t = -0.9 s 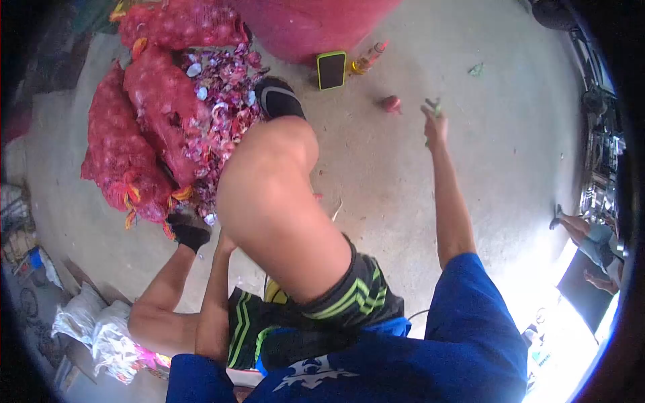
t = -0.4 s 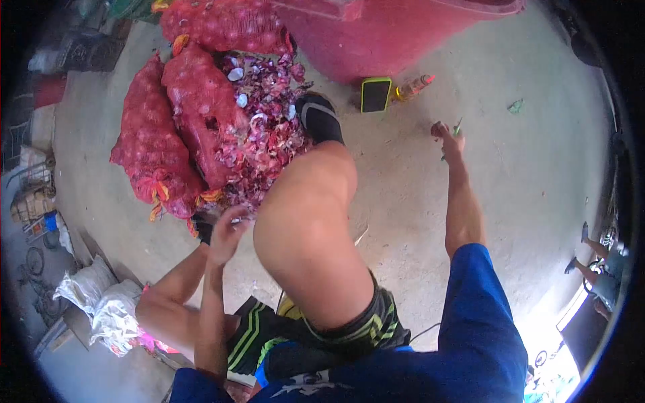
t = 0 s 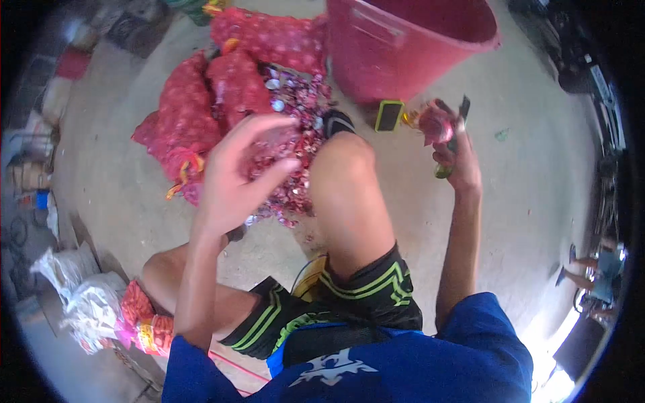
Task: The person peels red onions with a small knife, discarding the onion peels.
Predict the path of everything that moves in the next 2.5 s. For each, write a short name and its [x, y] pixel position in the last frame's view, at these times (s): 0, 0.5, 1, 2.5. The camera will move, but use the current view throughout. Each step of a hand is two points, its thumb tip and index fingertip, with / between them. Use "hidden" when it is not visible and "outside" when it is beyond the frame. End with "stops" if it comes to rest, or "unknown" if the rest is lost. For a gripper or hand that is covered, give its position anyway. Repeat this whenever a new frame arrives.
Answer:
red onion: [435, 124] [149, 161] [121, 163] [133, 144]
small green-handled knife: [455, 138] [158, 107] [130, 177] [151, 152]
left hand: [289, 165]/[287, 119] [123, 156]/[156, 141] [96, 181]/[117, 158] [142, 162]/[117, 143]
right hand: [460, 119]/[439, 115] [158, 124]/[155, 98] [138, 184]/[110, 156] [158, 159]/[136, 120]

